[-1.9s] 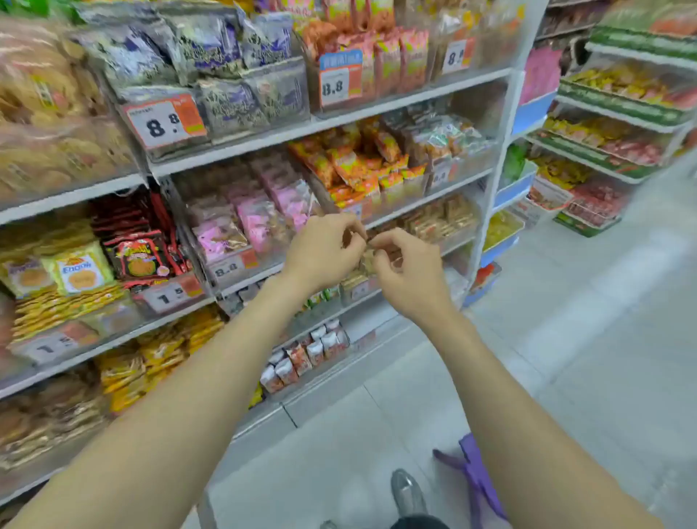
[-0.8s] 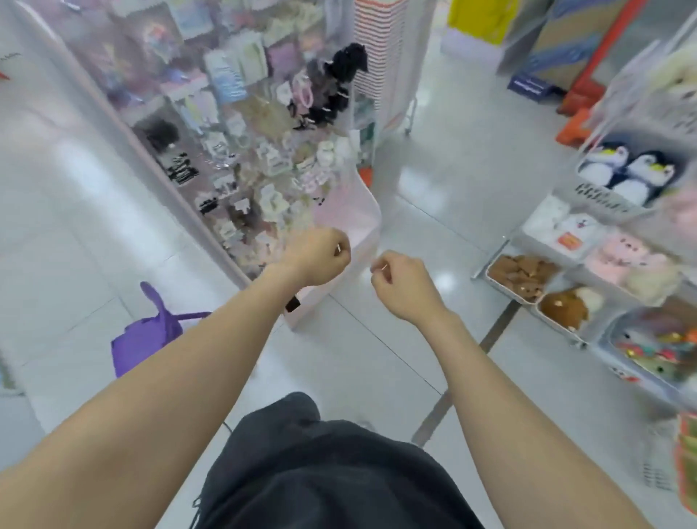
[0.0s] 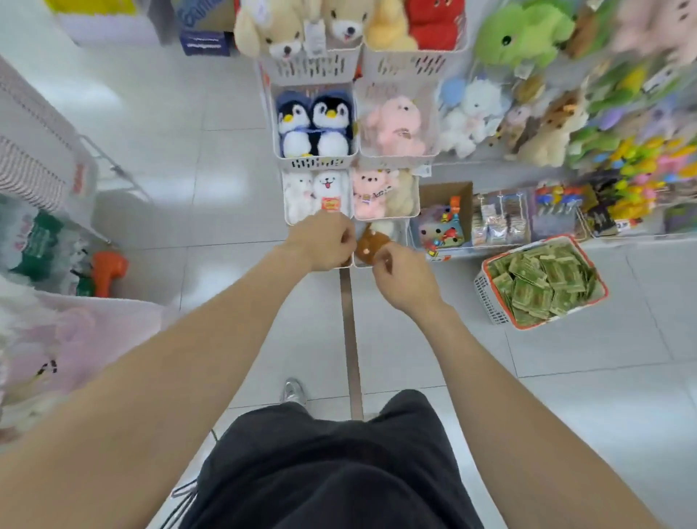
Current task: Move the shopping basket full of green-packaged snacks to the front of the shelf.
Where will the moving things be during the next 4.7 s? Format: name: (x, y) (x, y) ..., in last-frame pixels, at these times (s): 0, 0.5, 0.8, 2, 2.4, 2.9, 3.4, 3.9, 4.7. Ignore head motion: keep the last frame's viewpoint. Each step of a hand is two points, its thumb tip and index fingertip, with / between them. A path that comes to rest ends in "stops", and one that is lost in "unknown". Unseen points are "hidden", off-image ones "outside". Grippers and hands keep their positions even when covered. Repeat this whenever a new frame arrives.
white shopping basket with orange handles: (541, 284) (541, 284) (541, 284) (541, 284) (535, 280) (533, 279) (534, 278) (548, 269) (518, 437)
green sunflower seed packet: hidden hidden hidden (529, 270) (529, 270) (529, 270) (521, 271) (522, 263) (478, 467)
green sunflower seed packet: hidden hidden hidden (551, 270) (551, 270) (551, 270) (548, 273) (556, 261) (492, 408)
left hand: (345, 244)/(345, 253) (551, 196)/(540, 204) (594, 177)/(584, 186) (536, 249)/(529, 258) (517, 270)/(485, 271) (516, 270)/(483, 273) (514, 267)/(477, 260) (514, 259)/(463, 263) (476, 494)/outside
right hand: (382, 264)/(376, 266) (583, 230)/(574, 235) (621, 212)/(610, 212) (586, 258)/(589, 256) (570, 263)/(584, 253) (559, 262)/(580, 257) (558, 263)/(578, 252) (562, 246)/(581, 222) (485, 380)/(441, 309)

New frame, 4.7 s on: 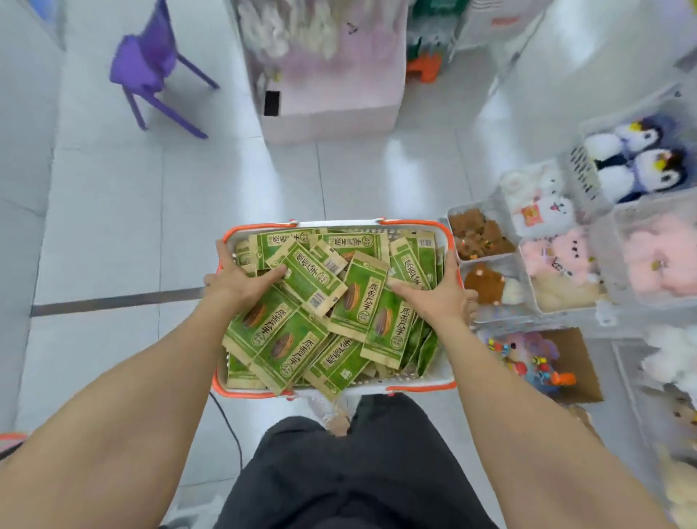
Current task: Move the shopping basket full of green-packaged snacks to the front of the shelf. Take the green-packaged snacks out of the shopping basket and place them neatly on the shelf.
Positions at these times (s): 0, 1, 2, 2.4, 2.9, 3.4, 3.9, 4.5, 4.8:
white shopping basket with orange handles: (335, 309) (46, 85) outside (45, 96) (60, 119) (66, 101) stops
green sunflower seed packet: (307, 276) outside outside (13, 98) (37, 120) (39, 101) stops
green sunflower seed packet: (358, 296) (32, 47) outside (32, 77) (48, 99) (47, 80) stops
left hand: (288, 266)/(225, 240) outside outside outside (19, 115)/outside (26, 101)/(3, 123) outside outside outside
right hand: (388, 276)/(454, 248) outside outside (27, 56)/(17, 29) (36, 79)/(32, 58) (28, 55)/(14, 41) outside outside outside

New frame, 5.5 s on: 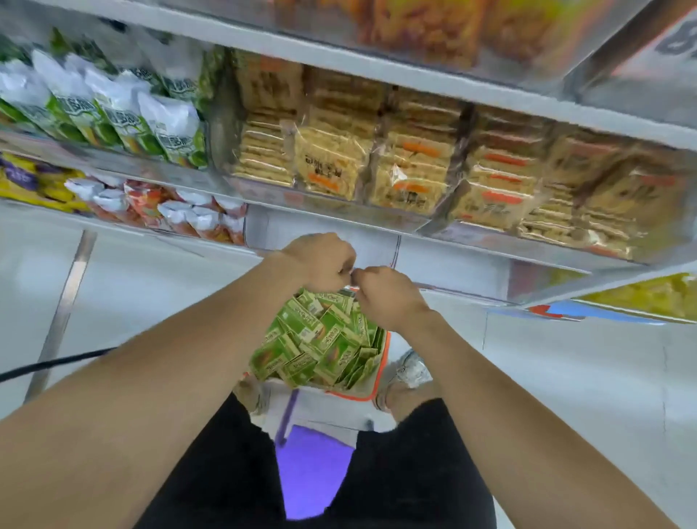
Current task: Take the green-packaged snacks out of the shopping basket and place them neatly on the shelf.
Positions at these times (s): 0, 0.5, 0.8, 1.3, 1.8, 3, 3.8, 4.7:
green sunflower seed packet: (302, 320) (302, 320) (302, 320) (301, 317) (299, 308) (293, 282) (304, 194) (289, 159)
left hand: (347, 276)/(343, 275) (324, 293)/(325, 291) (323, 301)/(323, 295) (275, 337)/(287, 309) (285, 298)/(285, 290) (271, 260)/(278, 286) (281, 243)/(273, 248) (290, 242)/(284, 249)
right hand: (366, 287)/(358, 286) (338, 307)/(334, 305) (337, 313)/(335, 305) (313, 328)/(305, 317) (298, 336)/(302, 312) (290, 283)/(297, 272) (303, 195)/(312, 185) (298, 187)/(291, 155)

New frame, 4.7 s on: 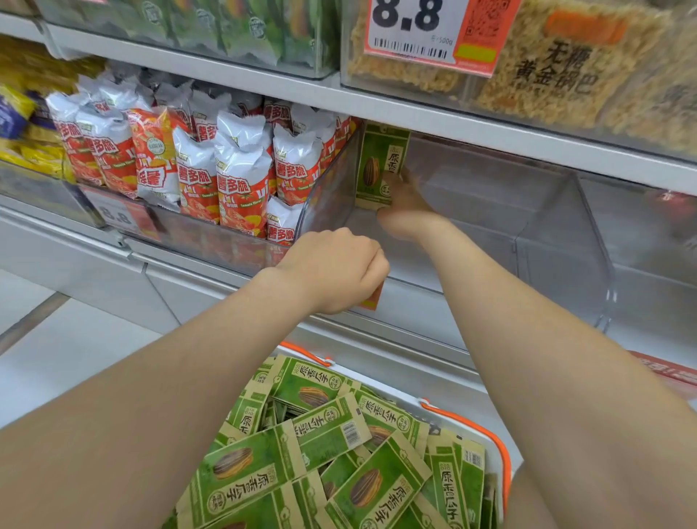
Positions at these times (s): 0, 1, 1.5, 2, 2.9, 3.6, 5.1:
green sunflower seed packet: (327, 430) (327, 430) (327, 430) (310, 439) (353, 323) (401, 274) (375, 173)
left hand: (379, 252)/(362, 270) (309, 402)/(285, 391) (307, 366)/(296, 369) (303, 363)/(319, 355) (336, 274)/(335, 296) (347, 217)/(354, 248) (346, 283)/(351, 282)
right hand: (384, 209)/(381, 169) (374, 345)/(354, 359) (333, 459)/(305, 403) (330, 433)/(318, 415) (334, 340)/(338, 292) (403, 221)/(388, 245) (390, 207)/(379, 180)

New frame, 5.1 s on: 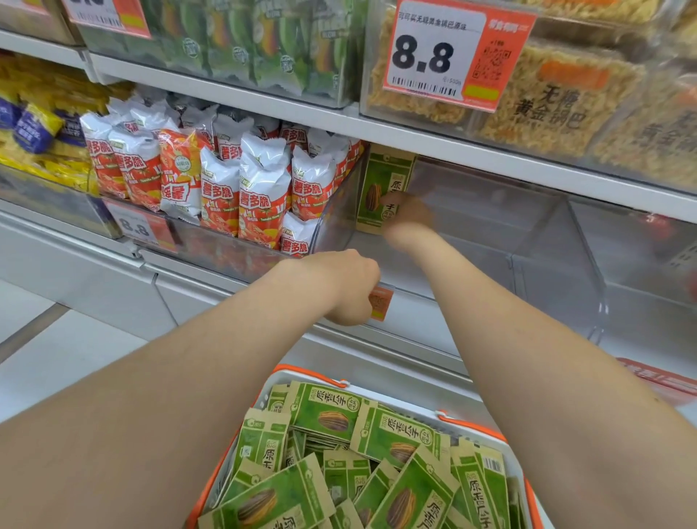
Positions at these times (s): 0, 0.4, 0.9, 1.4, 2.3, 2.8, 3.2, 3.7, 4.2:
green sunflower seed packet: (267, 504) (267, 504) (267, 504) outside (342, 420) (391, 284) (410, 271) (419, 209) (368, 225)
left hand: (356, 294)/(360, 293) (365, 286)/(371, 276) (308, 384)/(320, 365) (321, 369)/(337, 359) (388, 346)/(363, 357) (367, 224)/(374, 247) (367, 221)/(368, 266) (346, 284)/(349, 285) (356, 289)/(349, 296)
right hand: (395, 224)/(383, 198) (401, 239)/(388, 223) (359, 412)/(352, 412) outside/(258, 464) (385, 420)/(368, 348) (426, 273)/(389, 291) (413, 250)/(394, 268) (421, 214)/(430, 203) (374, 236)/(374, 217)

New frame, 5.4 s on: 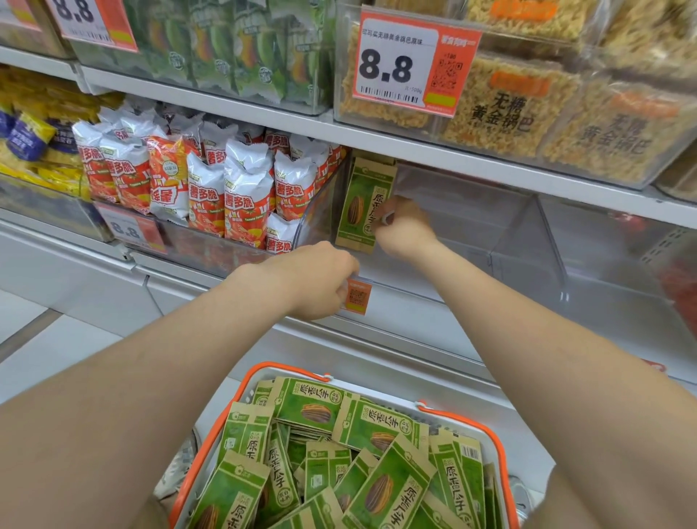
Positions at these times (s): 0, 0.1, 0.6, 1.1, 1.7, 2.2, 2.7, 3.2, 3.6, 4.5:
green sunflower seed packet: (365, 205) (365, 207) (366, 191) stops
green sunflower seed packet: (389, 488) (389, 488) (389, 488) (373, 514) (363, 454) (339, 317) (347, 319) (362, 273) (381, 221) (356, 235)
left hand: (338, 284)/(342, 285) (342, 285)/(351, 273) (323, 387)/(322, 380) (337, 394)/(352, 392) (325, 426)/(339, 375) (375, 277)/(350, 312) (355, 252)/(370, 280) (335, 224)/(351, 258) (308, 266)/(323, 270) (321, 271)/(324, 277)
right hand: (378, 223)/(376, 215) (381, 226)/(372, 219) (382, 397)/(369, 410) outside/(373, 483) (406, 466)/(363, 424) (381, 319)/(382, 273) (383, 266)/(375, 278) (378, 242)/(384, 289) (386, 198)/(399, 218) (339, 254)/(340, 246)

